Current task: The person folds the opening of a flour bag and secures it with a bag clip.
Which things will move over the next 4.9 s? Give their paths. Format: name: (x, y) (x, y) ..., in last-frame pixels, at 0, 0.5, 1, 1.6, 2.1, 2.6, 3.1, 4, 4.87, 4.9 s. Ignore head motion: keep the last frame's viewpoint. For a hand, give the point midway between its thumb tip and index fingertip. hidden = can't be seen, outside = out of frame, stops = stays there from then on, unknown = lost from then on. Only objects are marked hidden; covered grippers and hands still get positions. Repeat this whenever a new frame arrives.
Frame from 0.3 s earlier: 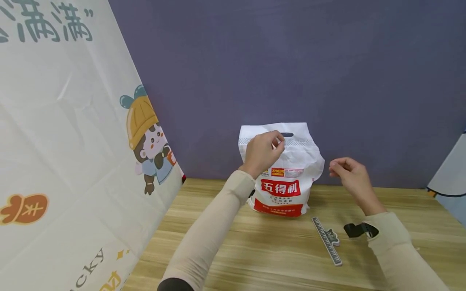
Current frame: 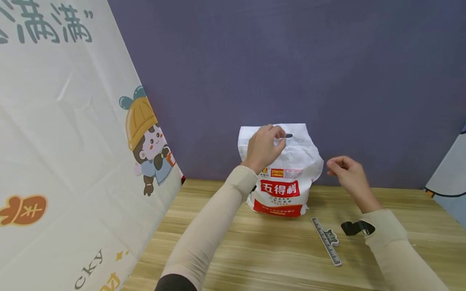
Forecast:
left hand: (286, 137) (290, 129) (295, 127) stops
right hand: (332, 162) (329, 164) (326, 165) (322, 167) (321, 168) (323, 168) (322, 168) (325, 170) (325, 173) (325, 174)

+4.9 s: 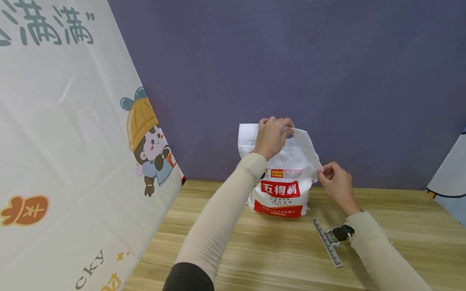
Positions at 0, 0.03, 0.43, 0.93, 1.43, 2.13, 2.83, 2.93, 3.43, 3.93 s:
left hand: (297, 129) (297, 129) (297, 129) (296, 127) (298, 128) (310, 135) (305, 143) stops
right hand: (325, 173) (325, 173) (325, 174) (324, 172) (325, 166) (320, 164) (316, 166) (316, 166) (312, 162) (307, 155)

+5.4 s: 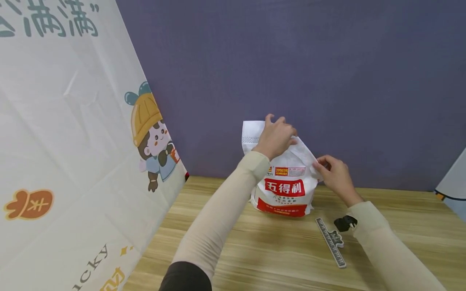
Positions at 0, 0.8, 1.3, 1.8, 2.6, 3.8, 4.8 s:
right hand: (319, 164) (323, 168) (326, 171) (327, 174) (329, 177) (335, 182) (338, 227)

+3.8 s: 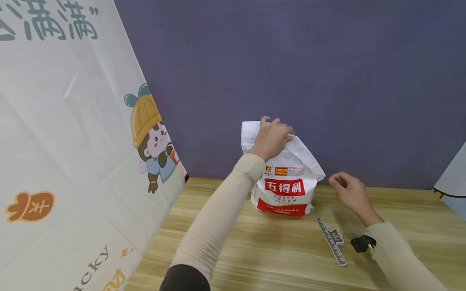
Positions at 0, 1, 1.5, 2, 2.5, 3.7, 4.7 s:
long gray bag clip: (333, 240) (333, 240) (333, 240) (332, 240) (336, 234) (344, 192) (338, 173)
right hand: (334, 181) (338, 226) (341, 235) (341, 236) (342, 228) (353, 191) (348, 173)

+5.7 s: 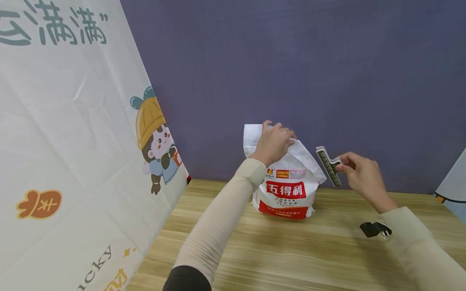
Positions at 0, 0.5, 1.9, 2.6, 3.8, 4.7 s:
long gray bag clip: (330, 167) (327, 162) (315, 160) (312, 162) stops
right hand: (343, 163) (339, 158) (326, 156) (321, 156) stops

